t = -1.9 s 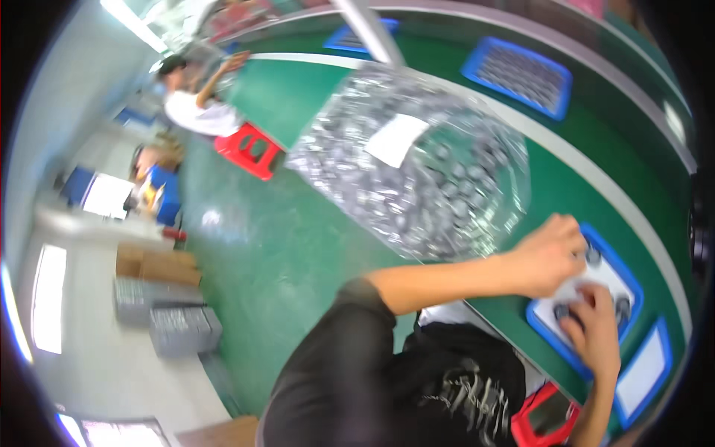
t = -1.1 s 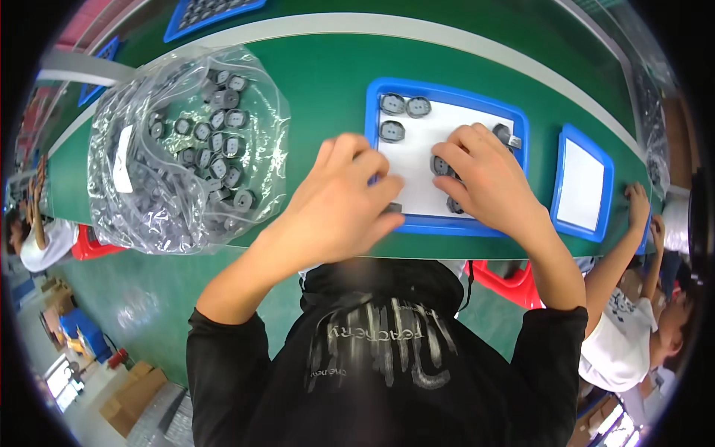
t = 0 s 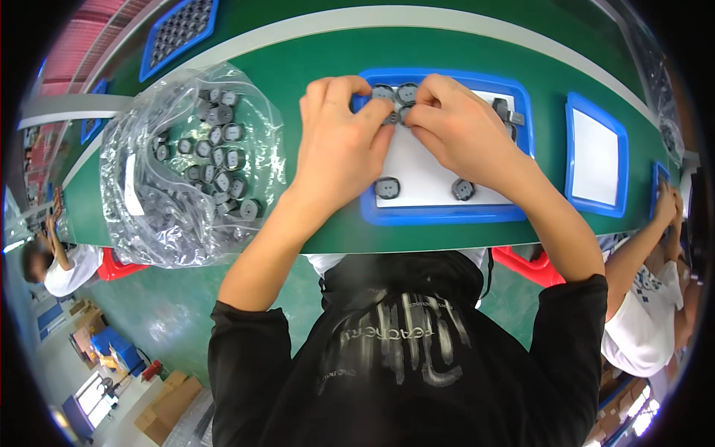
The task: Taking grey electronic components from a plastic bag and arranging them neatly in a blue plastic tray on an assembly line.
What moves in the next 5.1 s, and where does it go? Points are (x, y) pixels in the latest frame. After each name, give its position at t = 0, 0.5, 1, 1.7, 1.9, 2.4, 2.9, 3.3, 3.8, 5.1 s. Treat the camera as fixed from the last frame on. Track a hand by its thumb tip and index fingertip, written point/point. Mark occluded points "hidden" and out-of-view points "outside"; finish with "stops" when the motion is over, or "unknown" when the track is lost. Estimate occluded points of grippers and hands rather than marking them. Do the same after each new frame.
grey electronic component: (387, 188) hidden hidden (378, 159) (381, 157) (374, 142) stops
grey electronic component: (463, 189) (465, 195) (443, 166) (406, 161) (406, 155) (403, 140) stops
grey electronic component: hidden hidden hidden hidden hidden hidden (454, 167) (419, 175) (378, 184) hidden
grey electronic component: hidden hidden hidden hidden hidden hidden (475, 170) (463, 185) (412, 186) (402, 164)
left hand: (383, 129)/(388, 108) (404, 209)/(404, 196) (401, 178)/(394, 168) (374, 173)/(370, 159) (374, 170)/(372, 158) (366, 158)/(366, 141) (400, 170)/(406, 150) (418, 212)/(431, 203) (369, 197)/(370, 180) (392, 153)/(401, 120)
right hand: (419, 127)/(419, 123) (478, 207)/(461, 184) (455, 181)/(452, 155) (422, 173)/(420, 161) (421, 168)/(419, 157) (420, 155)/(419, 140) (476, 137)/(470, 110) (477, 199)/(464, 175) (416, 198)/(409, 183) (447, 121)/(441, 100)

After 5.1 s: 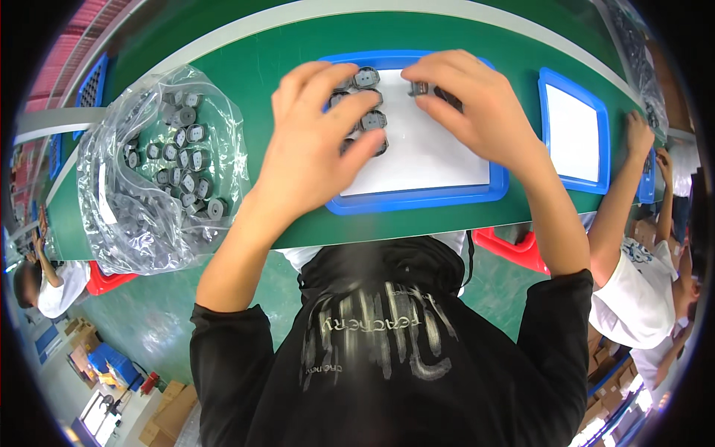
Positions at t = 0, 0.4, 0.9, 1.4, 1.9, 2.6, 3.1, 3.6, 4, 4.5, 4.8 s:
grey electronic component: (419, 88) (408, 77) (396, 78) stops
grey electronic component: hidden hidden hidden (439, 101) (430, 80) (423, 80) stops
grey electronic component: hidden hidden hidden hidden (451, 127) (451, 127) (452, 110) (454, 92) (455, 98) (448, 82) (449, 82)
left hand: (365, 134)/(373, 100) (269, 133)/(260, 116) (313, 103)/(304, 80) (295, 45)/(290, 42) (293, 48)/(288, 46) (301, 49)/(297, 47) (305, 50)/(300, 50) stops
right hand: (422, 98)/(414, 77) (423, 89)/(418, 83) (457, 86)/(456, 67) (455, 102)/(447, 89) (440, 80)/(449, 74) (443, 98)/(443, 79) (456, 121)/(447, 104) (479, 103)/(470, 88) (467, 111)/(465, 102) (457, 93)/(452, 85) (455, 96)/(451, 89)

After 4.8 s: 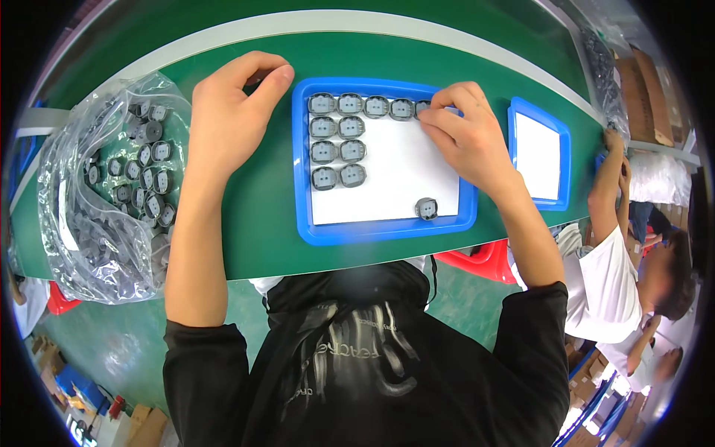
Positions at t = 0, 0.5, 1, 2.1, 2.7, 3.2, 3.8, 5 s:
grey electronic component: (427, 208) (426, 207) (441, 148) (439, 109) (448, 107) stops
grey electronic component: hidden hidden hidden hidden hidden hidden (239, 166) (384, 137)
grey electronic component: hidden hidden hidden hidden hidden (179, 135) (419, 164) (404, 142)
left hand: (285, 71)/(279, 69) (287, 72)/(279, 69) (221, 77)/(211, 67) (161, 181)/(146, 157) (172, 171)/(165, 165) (168, 185)/(158, 165) (229, 182)/(241, 147) (359, 158)/(376, 148)
right hand: (428, 123)/(425, 116) (442, 215)/(432, 187) (442, 165)/(439, 143) (453, 121)/(448, 112) (329, 144)/(303, 111) (183, 155)/(175, 126) (427, 185)/(429, 157) (418, 156)/(413, 147)

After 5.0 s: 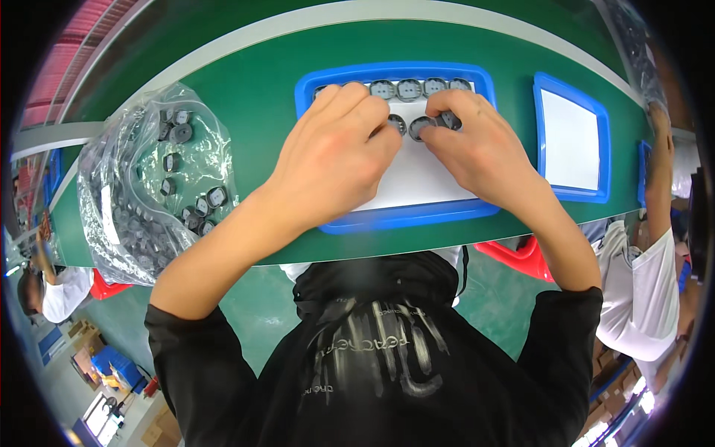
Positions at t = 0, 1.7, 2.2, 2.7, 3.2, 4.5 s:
grey electronic component: (394, 125) (389, 108) stops
grey electronic component: (421, 129) (414, 107) stops
grey electronic component: hidden (155, 131) (211, 163) (210, 155) hidden (440, 107)
grey electronic component: (449, 120) (529, 152) (508, 128) (510, 144) (467, 117) (466, 108)
left hand: (373, 148)/(388, 137) (162, 130)/(152, 125) (212, 166)/(209, 148) (204, 166)/(204, 153) (433, 143)/(432, 139) (207, 197)/(198, 176)
right hand: (437, 143)/(431, 133) (527, 159)/(528, 139) (511, 142)/(508, 121) (516, 165)/(516, 150) (480, 130)/(477, 121) (227, 189)/(209, 178)

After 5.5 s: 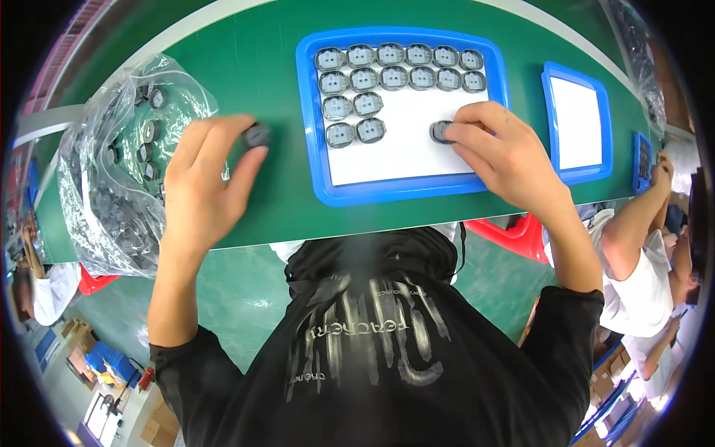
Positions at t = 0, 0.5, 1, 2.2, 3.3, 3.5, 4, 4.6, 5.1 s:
grey electronic component: (257, 135) (399, 104) (406, 102) hidden hidden (396, 100) stops
grey electronic component: (442, 132) (428, 112) (423, 102) hidden hidden (425, 100) stops
grey electronic component: hidden hidden hidden hidden (172, 161) (154, 170) (174, 180) (257, 148) (461, 116)
grey electronic component: hidden hidden hidden hidden hidden (181, 152) (348, 17) (460, 120) (470, 109)
left hand: (250, 151)/(252, 124) (395, 122)/(399, 110) (389, 114)/(402, 98) (146, 146)/(133, 121) (181, 166)/(172, 153) (165, 177)/(153, 164) (196, 190)/(177, 165) (257, 173)/(255, 152) (445, 136)/(450, 131)
right hand: (462, 147)/(452, 132) (439, 129)/(438, 113) (437, 113)/(436, 106) (281, 147)/(244, 119) (208, 127)/(198, 120) (203, 154)/(184, 143) (371, 38)/(355, 14) (470, 140)/(471, 126) (484, 124)/(484, 115)

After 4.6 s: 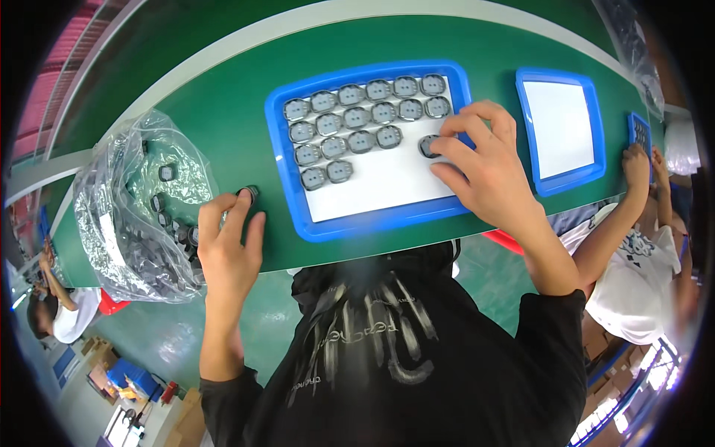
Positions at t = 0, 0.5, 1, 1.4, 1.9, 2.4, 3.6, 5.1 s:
clear plastic bag of components: (143, 210) (143, 210) (143, 210) (143, 210) (162, 218) (159, 222) (160, 200) (161, 195)
grey electronic component: (248, 194) (424, 148) (414, 130) stops
grey electronic component: (430, 146) (444, 133) (437, 127) (442, 131) stops
handful of grey electronic components: hidden hidden hidden hidden hidden (151, 154) (300, 77) (419, 173)
left hand: (253, 212)/(248, 196) (413, 166)/(417, 162) (412, 155)/(419, 134) (72, 214)/(45, 216) (116, 166)/(103, 161) (59, 169)/(73, 171) (141, 177)/(138, 160) (376, 200)/(377, 191)
right hand: (444, 163)/(441, 151) (456, 146)/(455, 137) (449, 144)/(449, 133) (470, 135)/(469, 114) (179, 194)/(159, 159) (150, 145)/(135, 129) (278, 65)/(261, 63) (428, 181)/(431, 169)

